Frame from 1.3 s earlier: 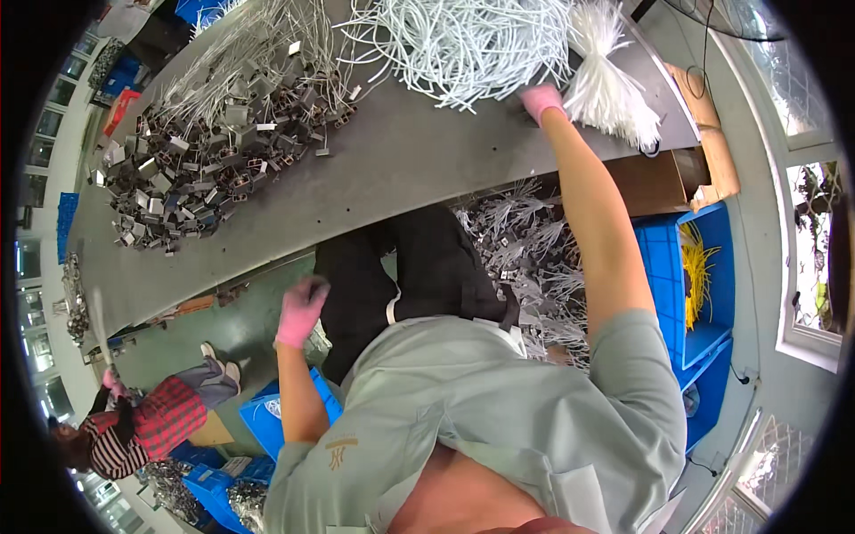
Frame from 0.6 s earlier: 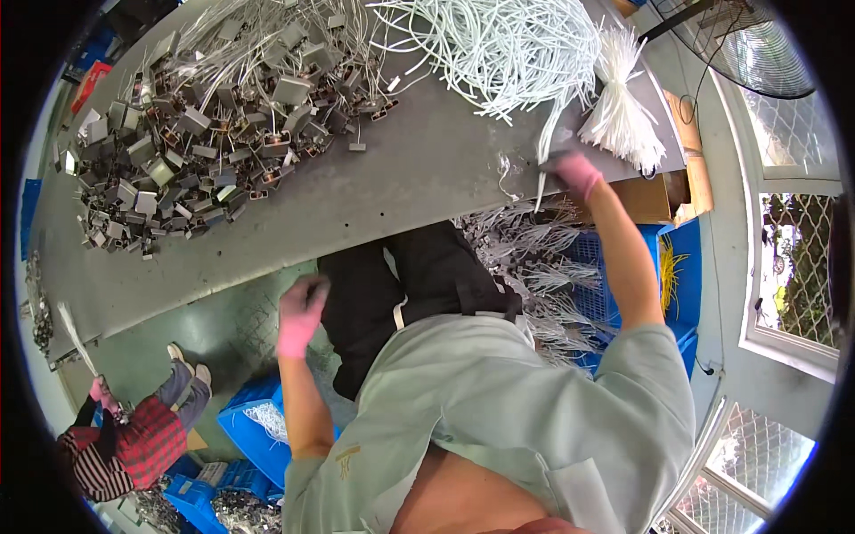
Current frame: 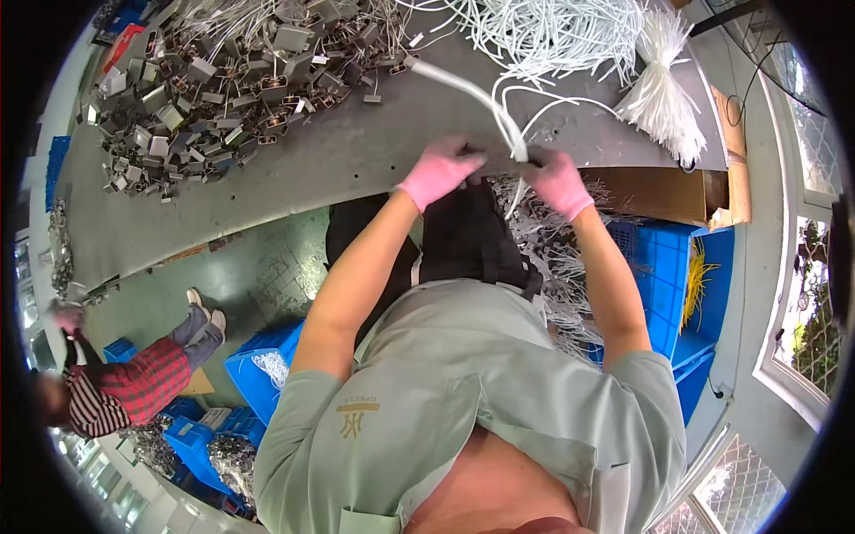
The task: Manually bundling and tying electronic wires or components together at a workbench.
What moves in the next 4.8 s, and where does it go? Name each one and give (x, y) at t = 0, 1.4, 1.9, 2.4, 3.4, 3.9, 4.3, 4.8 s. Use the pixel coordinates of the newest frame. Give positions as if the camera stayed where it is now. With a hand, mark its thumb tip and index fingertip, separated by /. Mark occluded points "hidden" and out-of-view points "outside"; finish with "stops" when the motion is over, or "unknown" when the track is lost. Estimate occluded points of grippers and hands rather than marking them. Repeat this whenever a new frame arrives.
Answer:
bunch of white sleeving tubes: (512, 136) (524, 89) (400, 116) (431, 74) (465, 57) (452, 31) (404, 78) (482, 55)
metal component with wire lead: hidden (363, 106) (330, 245) (306, 352) (299, 329) (320, 272) (388, 140) (415, 122)
left hand: (489, 158)/(484, 154) (410, 115)/(397, 97) (339, 237)/(334, 231) (309, 347)/(312, 343) (299, 322)/(298, 314) (322, 258)/(326, 242) (395, 139)/(390, 123) (376, 122)/(371, 120)
right hand: (522, 167)/(520, 157) (501, 114)/(493, 111) (391, 142)/(396, 149) (416, 88)/(411, 86) (460, 41)/(447, 39) (432, 55)/(429, 55) (432, 128)/(420, 116) (488, 68)/(491, 71)

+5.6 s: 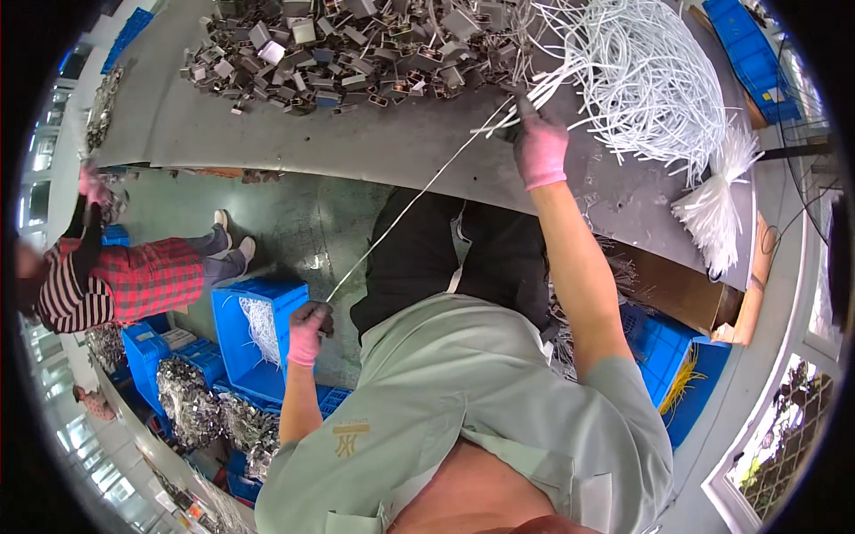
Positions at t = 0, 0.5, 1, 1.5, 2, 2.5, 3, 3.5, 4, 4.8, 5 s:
bunch of white sleeving tubes: (534, 99) (556, 104) (584, 105) (617, 106) (535, 117) (509, 128) (582, 107) (541, 118) (509, 133) (499, 119) (518, 99)
metal component with wire lead: (322, 312) (314, 300) (327, 286) (336, 275) (378, 269) (427, 203) (521, 135) hidden hidden hidden hidden
metal component with wire lead: hidden hidden hidden hidden hidden hidden (479, 78) (454, 135) (480, 153) (334, 300) (322, 307)
left hand: (322, 307)/(329, 313) (313, 294)/(318, 306) (322, 278)/(327, 290) (336, 268)/(341, 280) (381, 263)/(386, 271) (442, 170)/(450, 174) (516, 104)/(490, 76) (468, 135)/(463, 126) (492, 136)/(498, 135) (333, 304)/(335, 294) (325, 308)/(325, 305)
right hand: (520, 100)/(511, 97) (547, 94)/(539, 86) (581, 95)/(568, 86) (627, 96)/(615, 87) (531, 125)/(530, 110) (482, 146)/(480, 159) (564, 111)/(563, 116) (529, 127)/(522, 133) (500, 155)/(500, 163) (484, 125)/(481, 135) (499, 107)/(494, 108)

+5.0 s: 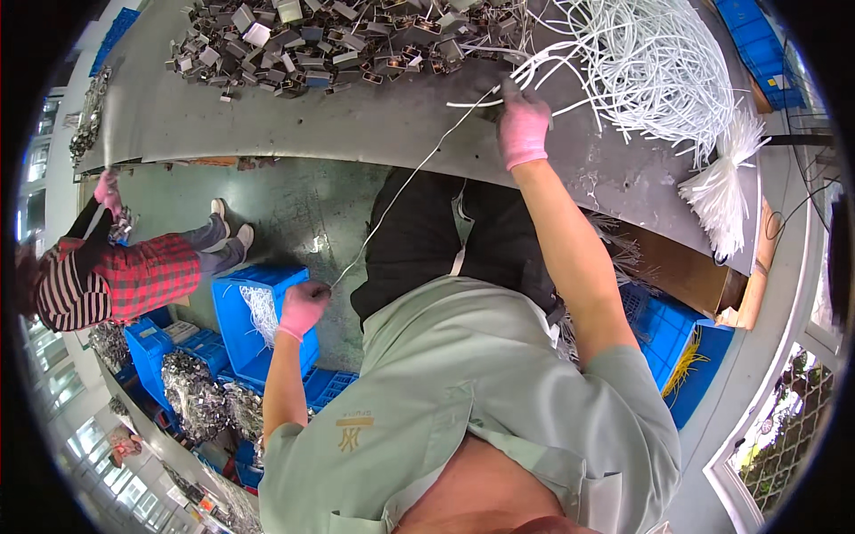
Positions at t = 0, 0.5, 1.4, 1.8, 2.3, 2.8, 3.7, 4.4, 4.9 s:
bunch of white sleeving tubes: (521, 75) (549, 72) (564, 60) (574, 95) (579, 69) (589, 85) (506, 58) (533, 69) (526, 88)
metal component with wire lead: (322, 294) (323, 279) (373, 245) (402, 169) (517, 125) (531, 125) stops
metal component with wire lead: hidden hidden hidden hidden hidden (478, 48) (328, 295) (329, 287) (393, 204)
left hand: (326, 294)/(325, 291) (327, 278)/(328, 275) (384, 244)/(385, 245) (409, 167)/(419, 166) (509, 109)/(493, 81) (496, 57)/(481, 50) (334, 290)/(332, 296) (334, 272)/(335, 281) (396, 177)/(403, 178)
right hand: (501, 84)/(496, 85) (527, 77)/(518, 74) (538, 84)/(536, 72) (550, 98)/(532, 99) (558, 79)/(554, 89) (583, 90)/(569, 83) (488, 61)/(470, 58) (499, 86)/(492, 84) (489, 109)/(489, 121)

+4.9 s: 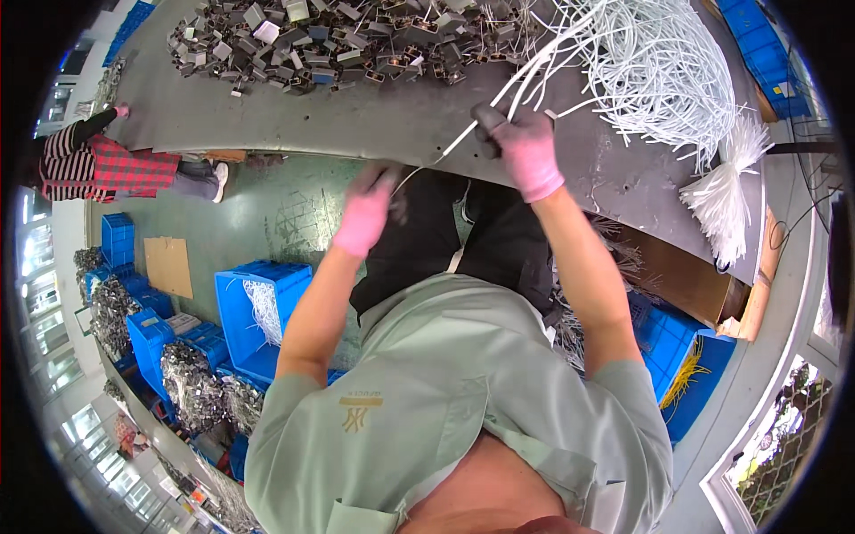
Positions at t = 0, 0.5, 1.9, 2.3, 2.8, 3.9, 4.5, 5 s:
bunch of white sleeving tubes: (521, 87) (549, 74) (525, 99) (481, 124) (481, 66) (516, 76) (492, 47) (526, 44)
metal component with wire lead: (391, 200) (504, 110) (499, 97) (499, 97) hidden hidden hidden hidden
metal component with wire lead: hidden hidden (395, 212) (412, 197) (326, 304) (367, 245) (374, 257) (401, 267)
left hand: (395, 173)/(402, 174) (514, 83)/(518, 84) (398, 210)/(404, 206) (421, 198)/(422, 202) (333, 299)/(323, 314) (368, 227)/(363, 252) (385, 229)/(368, 261) (388, 127)/(414, 136)
right hand: (485, 108)/(485, 119) (525, 81)/(530, 96) (509, 110)/(496, 114) (442, 168)/(440, 165) (449, 83)/(444, 82) (477, 98)/(474, 97) (467, 74)/(475, 76) (503, 56)/(492, 61)

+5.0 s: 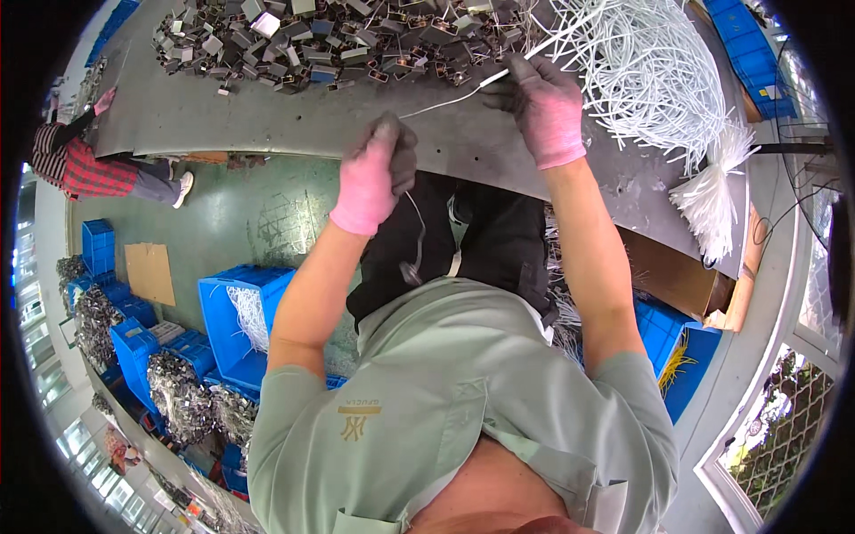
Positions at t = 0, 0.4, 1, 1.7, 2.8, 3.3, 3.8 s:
bunch of white sleeving tubes: (537, 49) (521, 61) (522, 47) (497, 69) (479, 104) (484, 94) (472, 97)
metal component with wire lead: (410, 274) (401, 256) (390, 233) (389, 237) (365, 198) (361, 239) (378, 189)
left hand: (398, 129)/(422, 139) (422, 123)/(425, 157) (422, 141)/(431, 148) (422, 164)/(429, 169) (391, 175)/(390, 162) (386, 186)/(388, 175) (394, 174)/(393, 165)
right hand: (514, 60)/(501, 65) (494, 79)/(483, 91) (498, 71)/(495, 85) (455, 116)/(456, 126) (540, 66)/(520, 61) (507, 74)/(483, 75) (485, 78)/(472, 85)

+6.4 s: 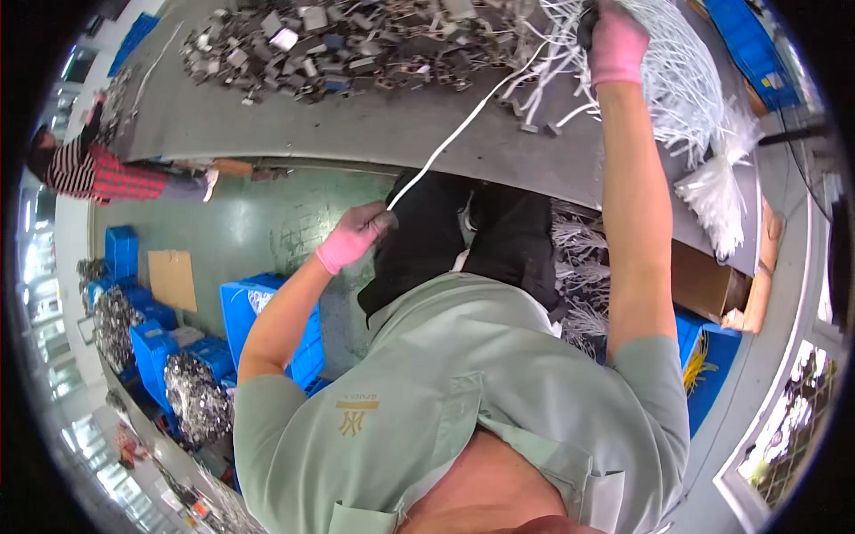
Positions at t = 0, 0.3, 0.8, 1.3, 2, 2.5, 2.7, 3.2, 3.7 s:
bunch of white sleeving tubes: (454, 133) (535, 113) hidden hidden hidden hidden hidden hidden hidden
metal component with wire lead: (382, 223) (470, 149) (532, 73) (502, 101) (502, 101) (502, 101) (502, 101) (502, 101) hidden
bunch of white sleeving tubes: hidden hidden hidden (644, 149) (623, 176) (643, 158) (643, 151) (605, 127) (517, 114)
metal component with wire lead: hidden hidden hidden hidden (447, 63) (449, 85) (444, 89) (440, 128) (410, 168)
left hand: (391, 218)/(390, 230) (486, 154)/(484, 158) (540, 73)/(533, 54) (463, 86)/(451, 68) (468, 66)/(447, 59) (471, 90)/(451, 81) (462, 93)/(446, 76) (446, 130)/(437, 113) (421, 167)/(419, 163)
right hand: (596, 2)/(588, 12) (728, 30)/(718, 38) (648, 128)/(647, 143) (650, 145)/(643, 150) (617, 192)/(621, 191) (652, 144)/(652, 149) (653, 134)/(656, 138) (610, 122)/(607, 130) (508, 134)/(508, 125)

